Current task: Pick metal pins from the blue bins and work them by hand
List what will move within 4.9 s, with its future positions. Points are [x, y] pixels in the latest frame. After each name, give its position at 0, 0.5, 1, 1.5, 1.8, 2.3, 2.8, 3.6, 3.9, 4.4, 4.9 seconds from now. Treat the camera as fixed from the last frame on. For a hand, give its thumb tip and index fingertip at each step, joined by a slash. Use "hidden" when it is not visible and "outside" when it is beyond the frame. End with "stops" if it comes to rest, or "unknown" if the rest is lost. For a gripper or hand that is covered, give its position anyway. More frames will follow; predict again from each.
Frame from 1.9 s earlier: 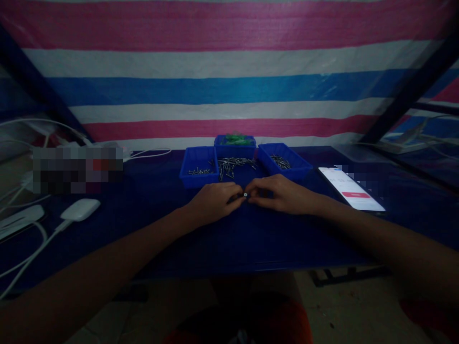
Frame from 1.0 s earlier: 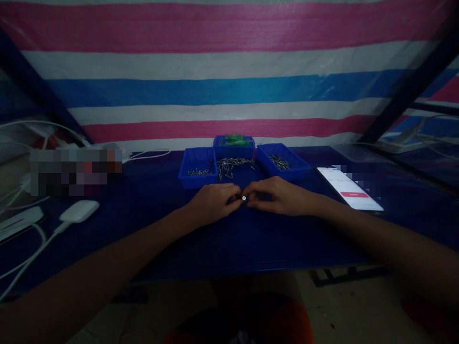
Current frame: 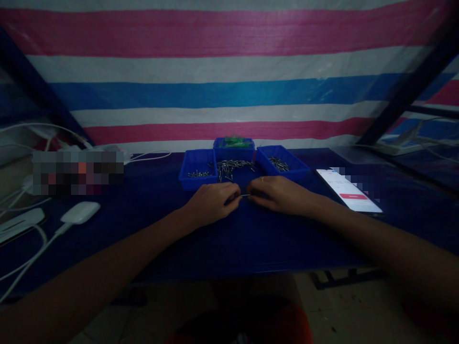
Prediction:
small metal pin: hidden hidden [232, 180] [237, 182] [245, 181] [247, 178] [237, 197] [238, 194] [239, 194] [240, 195] [242, 199]
left hand: [239, 199]/[237, 199] [212, 172]/[206, 173] [230, 201]/[224, 200] [230, 201]/[225, 200] [232, 201]/[227, 201] [232, 201]/[228, 200] [231, 198]/[227, 199] [231, 198]/[227, 198] [235, 197]/[231, 197] [238, 198]/[236, 196] [241, 202]/[242, 199]
right hand: [252, 200]/[249, 198] [252, 199]/[248, 192] [239, 195]/[230, 182] [245, 188]/[238, 189] [252, 185]/[245, 187] [256, 182]/[251, 184] [248, 198]/[242, 201] [245, 200]/[240, 194] [246, 197]/[245, 198] [245, 198]/[244, 198] [245, 203]/[245, 203]

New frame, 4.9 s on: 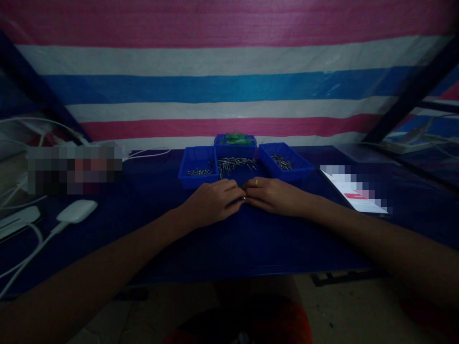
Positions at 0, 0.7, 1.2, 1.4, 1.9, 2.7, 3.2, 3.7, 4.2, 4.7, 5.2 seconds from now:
left hand: [242, 201]/[243, 198] [235, 199]/[234, 197] [235, 199]/[232, 198] [234, 197]/[230, 197] [232, 197]/[230, 196] [235, 192]/[229, 195] [234, 196]/[231, 195] [237, 193]/[233, 193] [242, 201]/[244, 198] [240, 201]/[233, 200] [238, 198]/[230, 198]

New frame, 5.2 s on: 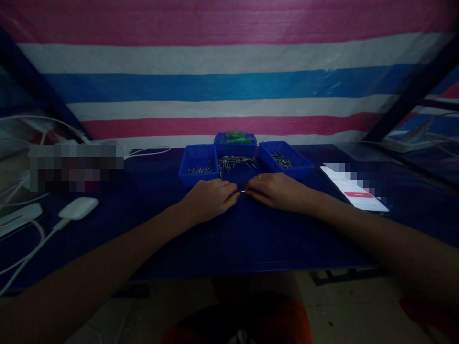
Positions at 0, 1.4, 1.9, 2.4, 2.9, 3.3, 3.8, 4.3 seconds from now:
right hand: [249, 194]/[250, 195] [251, 192]/[254, 194] [251, 195]/[254, 196] [251, 195]/[254, 195] [250, 195]/[255, 195] [249, 194]/[251, 194] [252, 199]/[253, 200] [254, 196]/[258, 201]

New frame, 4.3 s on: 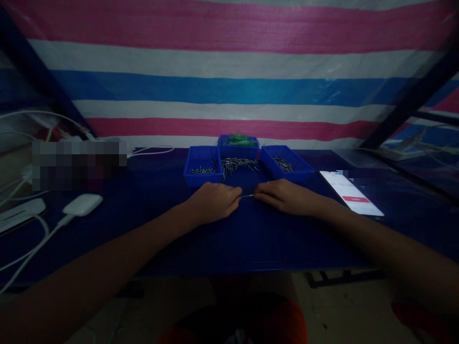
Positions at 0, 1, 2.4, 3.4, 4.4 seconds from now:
right hand: [256, 198]/[259, 203] [255, 198]/[262, 205] [258, 201]/[257, 202] [256, 206]/[247, 203] [255, 208]/[251, 202]

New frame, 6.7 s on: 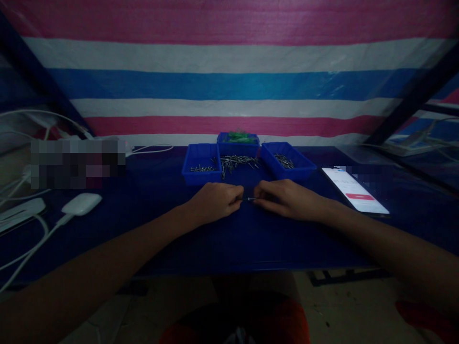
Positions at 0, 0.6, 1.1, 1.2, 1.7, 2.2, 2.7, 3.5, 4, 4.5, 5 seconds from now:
small metal pin: [250, 199] [250, 191] [277, 157] [285, 155] hidden hidden hidden hidden hidden hidden hidden
small metal pin: hidden hidden hidden hidden hidden hidden hidden [248, 169] [244, 193] [244, 196] [251, 193]
left hand: [239, 201]/[237, 202] [241, 193]/[237, 194] [234, 194]/[230, 188] [232, 193]/[227, 186] [231, 193]/[224, 186] [232, 192]/[224, 186] [232, 192]/[226, 185] [233, 192]/[226, 185] [235, 197]/[232, 192] [240, 203]/[235, 200] [240, 203]/[238, 198]
right hand: [258, 204]/[258, 203] [262, 195]/[260, 196] [280, 161]/[280, 161] [286, 157]/[288, 157] [280, 161]/[279, 159] [255, 188]/[252, 175] [251, 184]/[251, 174] [250, 187]/[247, 173] [253, 202]/[240, 194] [257, 202]/[242, 200] [259, 196]/[251, 195]

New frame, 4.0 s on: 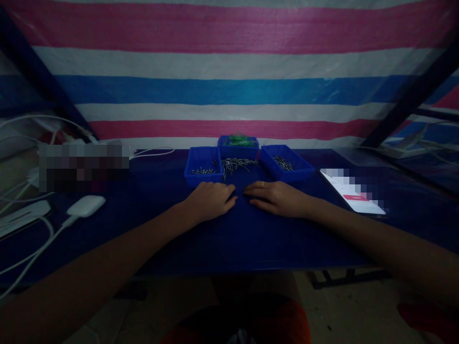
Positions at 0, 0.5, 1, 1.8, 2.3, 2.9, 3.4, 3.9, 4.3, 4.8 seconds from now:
small metal pin: [244, 194] [244, 198] [251, 194] stops
left hand: [236, 198]/[232, 193] [240, 204]/[235, 201] [240, 204]/[238, 199] [241, 205]/[241, 202] [241, 205]/[240, 202] [244, 206]/[241, 206] [242, 203]/[238, 204] [241, 202]/[236, 203] stops
right hand: [253, 202]/[240, 195] [257, 203]/[242, 201] [258, 197]/[250, 195] [257, 194]/[254, 193] [257, 194]/[255, 193] [257, 199]/[254, 197] [264, 199]/[255, 195] [276, 200]/[275, 204] [280, 189]/[285, 198] [257, 198]/[250, 196]

